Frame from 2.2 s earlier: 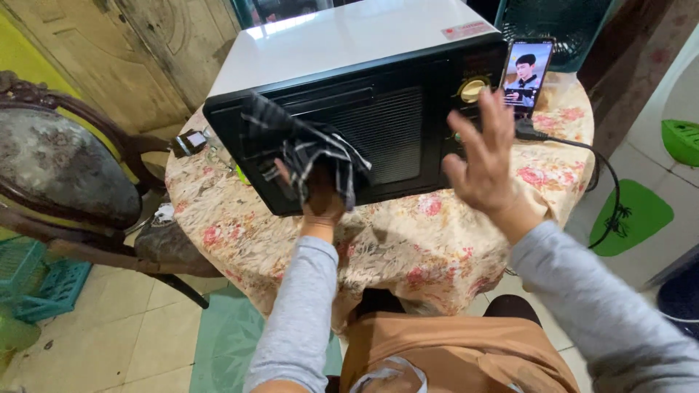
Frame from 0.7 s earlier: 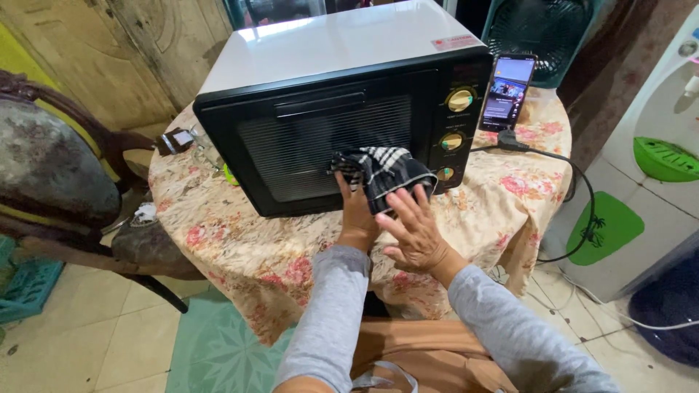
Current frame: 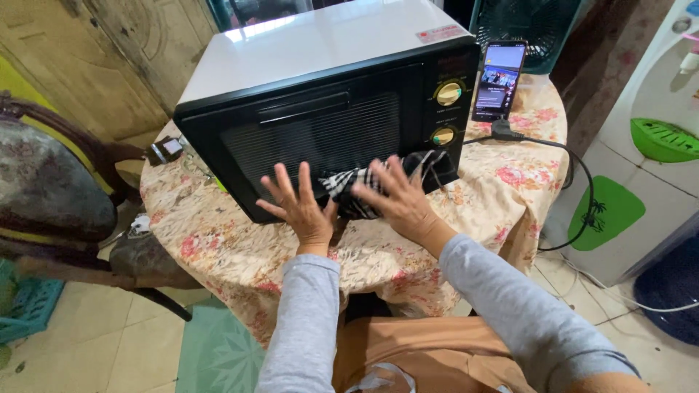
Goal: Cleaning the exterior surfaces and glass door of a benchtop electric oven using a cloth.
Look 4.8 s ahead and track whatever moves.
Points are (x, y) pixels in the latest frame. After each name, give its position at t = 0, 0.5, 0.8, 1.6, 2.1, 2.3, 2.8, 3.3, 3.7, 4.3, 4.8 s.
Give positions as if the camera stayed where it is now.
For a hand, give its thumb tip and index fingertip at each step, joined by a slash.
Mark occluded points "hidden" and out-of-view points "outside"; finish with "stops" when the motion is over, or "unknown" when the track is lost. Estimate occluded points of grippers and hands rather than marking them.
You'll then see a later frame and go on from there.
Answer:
black and white plaid cloth: (382, 182) (392, 152) (351, 171) (335, 165) (329, 188) (346, 191) (402, 160) (356, 158) (384, 156) (393, 128) (391, 175)
left hand: (336, 192)/(304, 164) (331, 186)/(288, 168) (314, 189)/(275, 171) (302, 200)/(262, 179) (294, 199)/(255, 184) (293, 198)/(255, 183) (296, 193)/(260, 177) stops
right hand: (373, 204)/(363, 174) (395, 177)/(375, 168) (351, 193)/(335, 185) (344, 183)/(311, 166) (331, 220)/(301, 206) (355, 214)/(327, 203) (385, 187)/(387, 154) (358, 198)/(331, 168) (380, 187)/(373, 156) (383, 164)/(379, 131) (385, 205)/(369, 180)

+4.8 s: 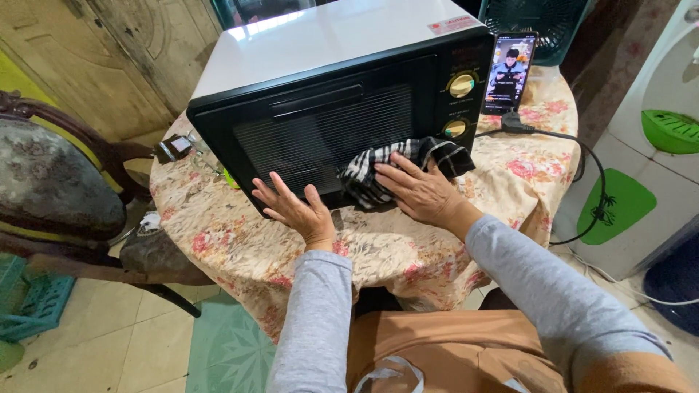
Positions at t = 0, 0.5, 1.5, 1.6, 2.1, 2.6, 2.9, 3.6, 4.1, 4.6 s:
black and white plaid cloth: (402, 169) (380, 134) (410, 112) (408, 112) (429, 136) (451, 121) (462, 119) (475, 100) (446, 120) (394, 183)
left hand: (308, 184)/(272, 172) (307, 184)/(271, 172) (304, 183)/(271, 170) (304, 182)/(271, 170) (307, 181)/(274, 169) (306, 181)/(273, 169) (307, 181)/(275, 169) (307, 182)/(274, 170) (309, 183)/(277, 170) (365, 202)/(345, 176)
right hand: (397, 199)/(380, 175) (372, 168)/(357, 139) (402, 153)/(394, 119) (403, 147)/(397, 110) (419, 170)/(407, 140) (452, 149)/(448, 121) (460, 144)/(452, 118) (468, 107)/(460, 96) (447, 135)/(435, 121) (390, 192)/(380, 157)

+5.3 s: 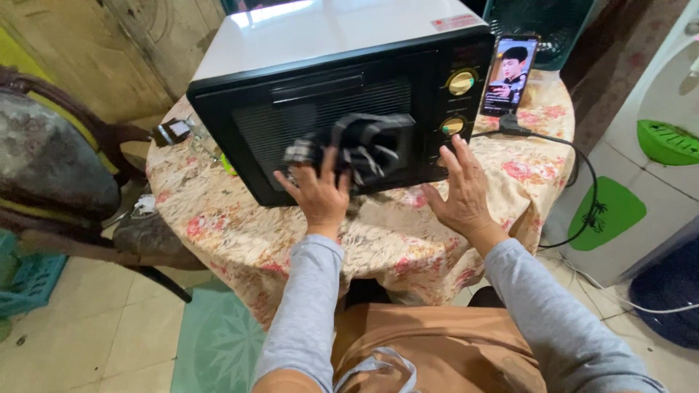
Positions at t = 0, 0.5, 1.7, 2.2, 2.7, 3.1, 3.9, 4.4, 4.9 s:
black and white plaid cloth: (352, 151) (302, 136) (404, 168) (421, 148) (416, 146) (407, 140) (265, 141) (331, 174) (411, 167)
left hand: (351, 176)/(339, 150) (318, 142)/(271, 127) (398, 161)/(435, 150) (407, 147)/(442, 114) (404, 145)/(445, 117) (388, 137)/(420, 104) (260, 124)/(206, 120) (332, 147)/(285, 167) (431, 170)/(368, 151)
right hand: (426, 186)/(446, 147) (466, 160)/(481, 140) (468, 162)/(474, 145) (473, 160)/(477, 143) (446, 173)/(460, 146) (439, 174)/(456, 142) (448, 170)/(472, 142) (453, 165)/(473, 140) (465, 161)/(476, 140)

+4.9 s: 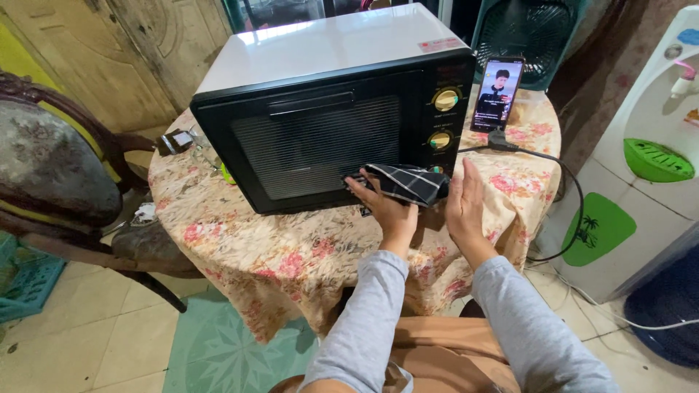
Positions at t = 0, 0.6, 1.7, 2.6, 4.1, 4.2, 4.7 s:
black and white plaid cloth: (402, 183) (398, 194) (393, 180) (359, 159) (413, 167) (418, 162) (444, 146)
left hand: (422, 187)/(360, 167) (371, 216)/(359, 186) (354, 218)/(332, 183) (351, 220)/(320, 187) stops
right hand: (455, 179)/(465, 159) (372, 220)/(368, 197) (376, 194)/(377, 160) (349, 169)/(334, 137) (412, 177)/(404, 138) (423, 174)/(418, 138) (457, 133)/(483, 106)

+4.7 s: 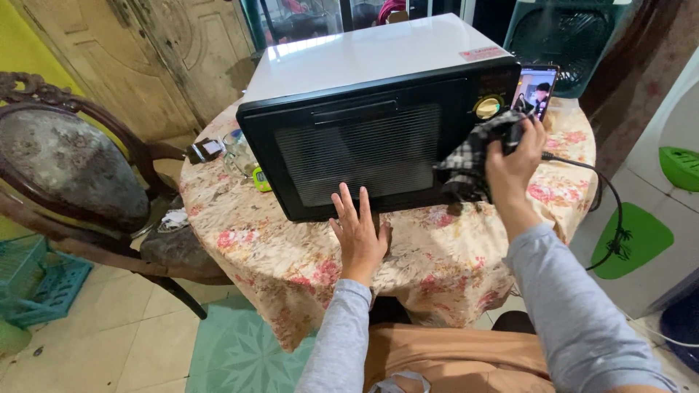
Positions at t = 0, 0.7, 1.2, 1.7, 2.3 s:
black and white plaid cloth: (483, 155) (491, 188) (520, 107) (496, 187) (520, 97)
right hand: (496, 143)/(524, 117) (509, 151)/(503, 150) (539, 68)/(527, 69) (501, 143)/(493, 155) (535, 66)/(527, 74)

